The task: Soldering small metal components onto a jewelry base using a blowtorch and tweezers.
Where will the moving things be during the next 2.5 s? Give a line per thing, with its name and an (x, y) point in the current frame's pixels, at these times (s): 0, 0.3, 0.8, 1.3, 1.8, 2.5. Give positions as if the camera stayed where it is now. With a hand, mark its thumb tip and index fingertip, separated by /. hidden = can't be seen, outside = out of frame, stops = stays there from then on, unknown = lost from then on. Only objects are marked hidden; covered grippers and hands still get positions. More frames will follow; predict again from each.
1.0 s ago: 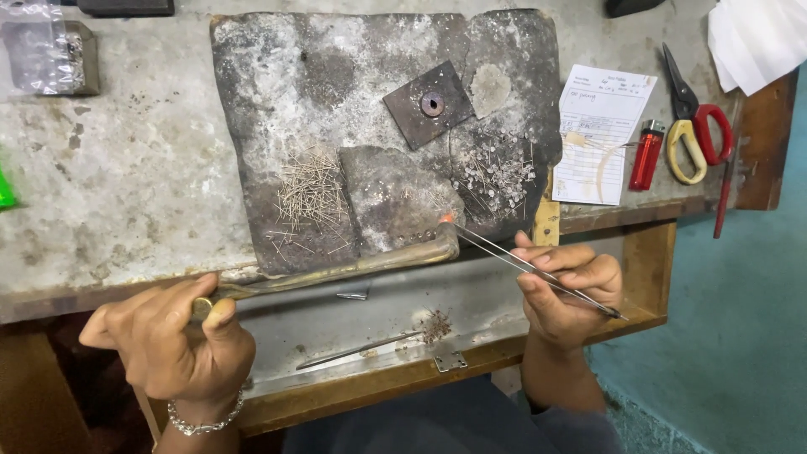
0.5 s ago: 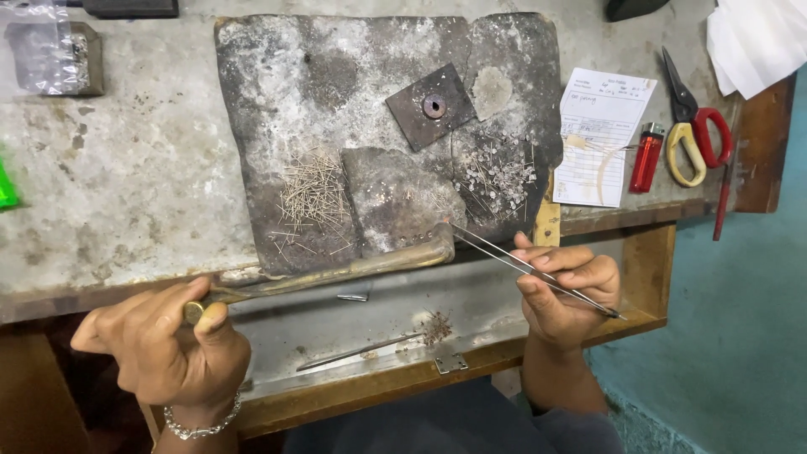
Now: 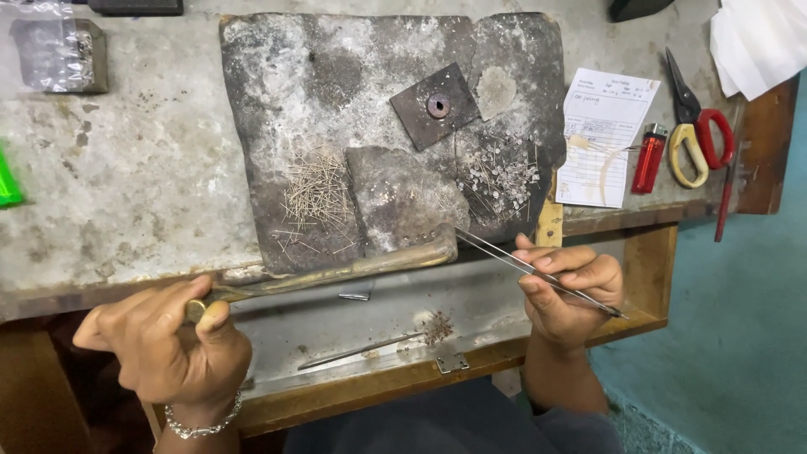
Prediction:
brass blowtorch: (330, 275) (325, 274) (306, 275) (284, 274) stops
left hand: (214, 306)/(208, 286) (207, 309)/(201, 285) (184, 316)/(178, 291) (159, 319)/(150, 293) (162, 317)/(154, 292) (160, 317)/(158, 288)

